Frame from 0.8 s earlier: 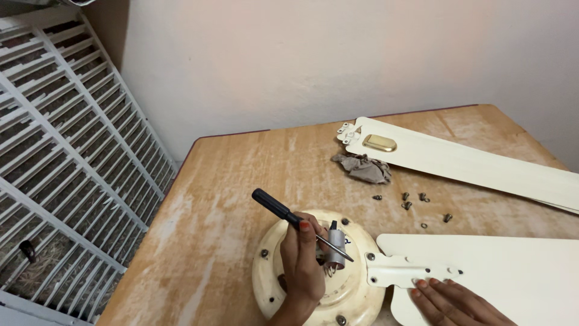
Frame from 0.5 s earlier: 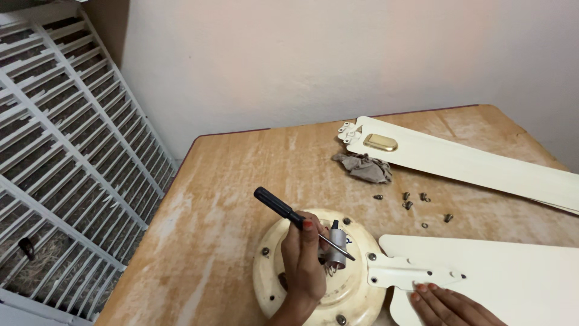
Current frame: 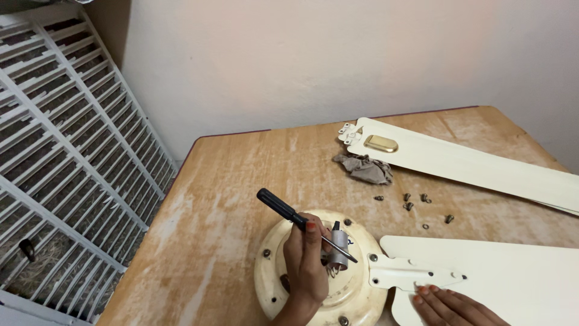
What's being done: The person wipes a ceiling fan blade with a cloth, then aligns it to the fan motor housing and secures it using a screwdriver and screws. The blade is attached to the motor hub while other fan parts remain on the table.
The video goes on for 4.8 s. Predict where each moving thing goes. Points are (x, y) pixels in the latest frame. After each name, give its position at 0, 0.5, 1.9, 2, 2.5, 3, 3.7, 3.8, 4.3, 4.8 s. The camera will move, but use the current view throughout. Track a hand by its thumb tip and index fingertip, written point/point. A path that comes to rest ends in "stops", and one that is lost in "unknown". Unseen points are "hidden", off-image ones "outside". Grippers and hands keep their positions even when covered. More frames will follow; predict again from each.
black-handled screwdriver: (301, 222) (301, 221) (307, 224) (307, 224) (309, 222) (347, 241) (479, 200) (477, 205) (496, 204) (494, 208)
cream fan blade with bracket: (508, 285) (509, 289) (527, 281) (527, 281) (524, 286) stops
left hand: (309, 221)/(323, 235) (309, 222)/(323, 233) (316, 224)/(330, 234) (317, 224)/(330, 234) (318, 223)/(328, 233) (370, 246)/(358, 244) (398, 194)/(383, 185) (390, 193)/(383, 184) (379, 200)/(380, 202) (380, 202)/(383, 204)
right hand: (433, 312)/(417, 292) (431, 316)/(420, 295) outside/(404, 226) outside/(404, 230) outside/(413, 232) (421, 254)/(411, 213) (483, 201)/(477, 195) (480, 200)/(472, 198) (529, 189)/(501, 195) (521, 188)/(494, 200)

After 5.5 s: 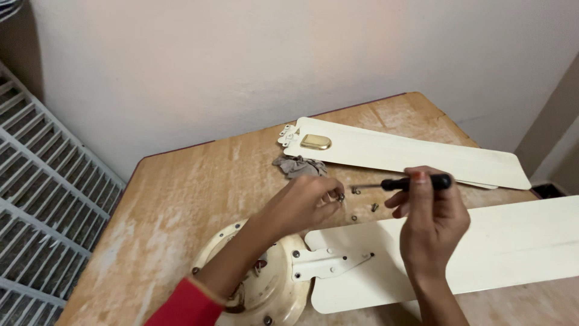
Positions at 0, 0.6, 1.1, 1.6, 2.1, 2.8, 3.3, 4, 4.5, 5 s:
black-handled screwdriver: (396, 185) (348, 195) (330, 212) (333, 217) (332, 220) (333, 220) (325, 229) (366, 203) (359, 208) (357, 224)
small metal screw: (341, 197) (314, 233) (307, 245) (301, 257) (296, 267) stops
left hand: (335, 204)/(338, 196) (314, 244)/(316, 231) (300, 271)/(299, 262) (294, 266)/(294, 266) (294, 268)/(291, 269) (292, 270)/(291, 269) (294, 270)/(292, 270) (290, 275)/(290, 272) (292, 279)/(291, 272) (294, 279)/(290, 272)
right hand: (419, 174)/(406, 174) (356, 196)/(353, 187) (331, 219)/(333, 207) (334, 219)/(334, 210) (333, 220)/(332, 212) (332, 218)/(333, 212) (327, 224)/(330, 216) (405, 177)/(381, 187) (392, 183)/(372, 193) (394, 191)/(368, 203)

